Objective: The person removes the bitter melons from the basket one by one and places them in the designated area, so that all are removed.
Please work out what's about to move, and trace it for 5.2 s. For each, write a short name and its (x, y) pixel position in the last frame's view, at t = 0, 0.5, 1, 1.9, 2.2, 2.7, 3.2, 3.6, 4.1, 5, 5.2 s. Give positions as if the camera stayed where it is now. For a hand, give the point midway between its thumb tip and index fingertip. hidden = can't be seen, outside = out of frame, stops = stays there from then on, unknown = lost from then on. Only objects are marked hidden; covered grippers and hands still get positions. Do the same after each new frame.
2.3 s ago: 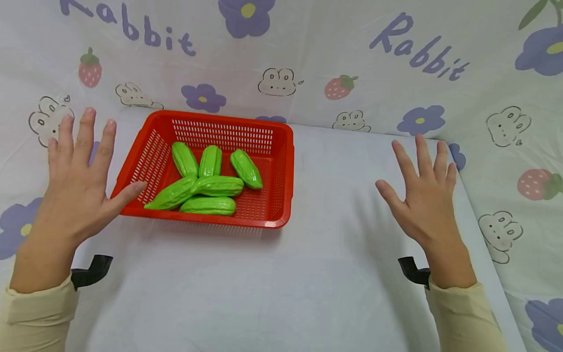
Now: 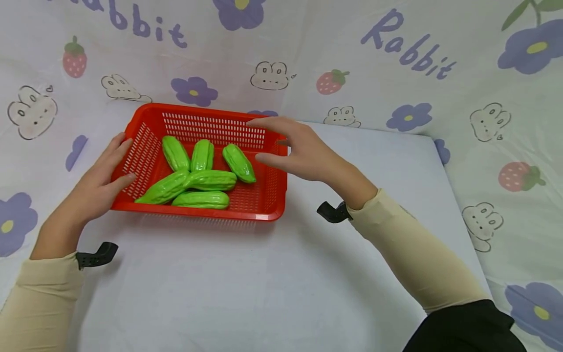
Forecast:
green bitter melon: (212, 180) (212, 180) (212, 180) (212, 180) (212, 180) (212, 180) (212, 180) (210, 180) (210, 179) (211, 171) (216, 166)
right hand: (260, 144) (248, 147) (238, 151) (225, 156) (221, 159) (219, 168) (219, 173) (220, 176) (220, 177) (222, 169) (226, 163)

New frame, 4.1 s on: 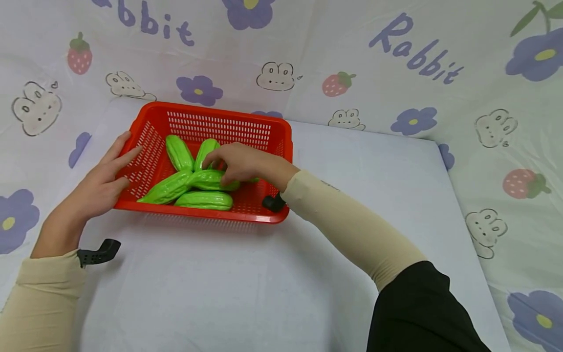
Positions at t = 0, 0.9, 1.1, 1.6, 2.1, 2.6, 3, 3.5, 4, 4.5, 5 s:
green bitter melon: (215, 180) (215, 172) (220, 167) (227, 153) (238, 142) (253, 134) (267, 127) (289, 120) (301, 120) (310, 127) (312, 138)
right hand: (224, 177) (226, 169) (230, 164) (238, 152) (250, 142) (263, 133) (276, 129) (297, 122) (308, 123) (317, 130) (319, 140)

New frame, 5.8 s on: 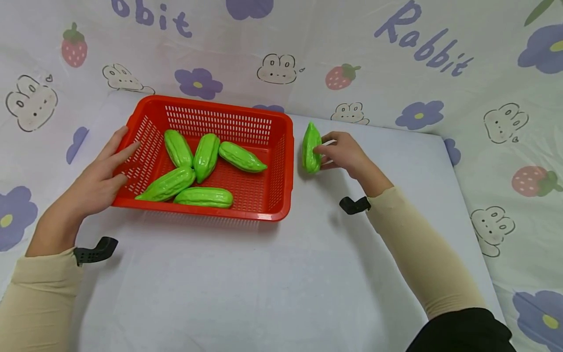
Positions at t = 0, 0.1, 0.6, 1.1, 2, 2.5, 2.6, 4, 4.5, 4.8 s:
right hand: (318, 149) (318, 150) (317, 152) (317, 153) (320, 154) (324, 146) (324, 144) (308, 119) (279, 116) (269, 119)

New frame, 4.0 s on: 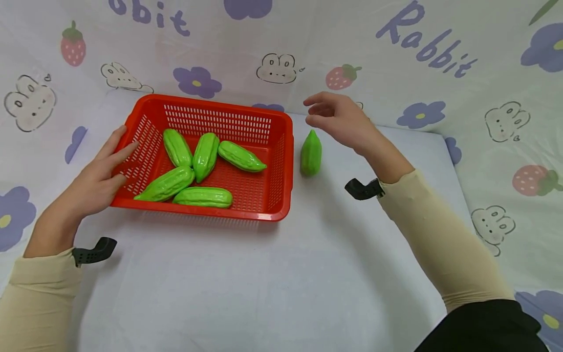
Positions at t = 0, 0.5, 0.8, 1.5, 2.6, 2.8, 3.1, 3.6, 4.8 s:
green bitter melon: (242, 156) (242, 156) (242, 156) (242, 156) (242, 156) (242, 156) (242, 157) (240, 161) (235, 167)
right hand: (308, 118) (279, 115) (269, 118) (248, 132) (238, 151) (238, 153) (240, 154) (243, 158) (243, 162)

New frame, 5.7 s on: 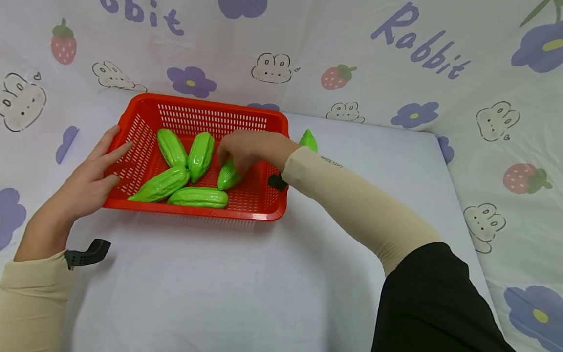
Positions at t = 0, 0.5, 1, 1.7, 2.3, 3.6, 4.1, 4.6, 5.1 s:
green bitter melon: (232, 171) (230, 172) (226, 161) (229, 150) (233, 140) (259, 128) (272, 124) (283, 124) (295, 122)
right hand: (239, 172) (235, 173) (229, 161) (234, 148) (237, 137) (262, 124) (274, 120) (286, 119) (298, 117)

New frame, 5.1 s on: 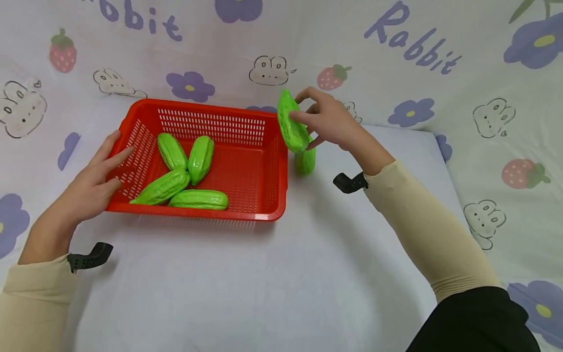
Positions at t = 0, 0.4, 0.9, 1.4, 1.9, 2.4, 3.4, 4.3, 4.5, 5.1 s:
green bitter melon: (293, 122) (308, 123) (321, 130) (330, 135) (335, 140) (335, 147) (333, 157) stops
right hand: (295, 117) (311, 119) (323, 124) (331, 129) (336, 135) (337, 142) (335, 150) (334, 151) (335, 151) (340, 137)

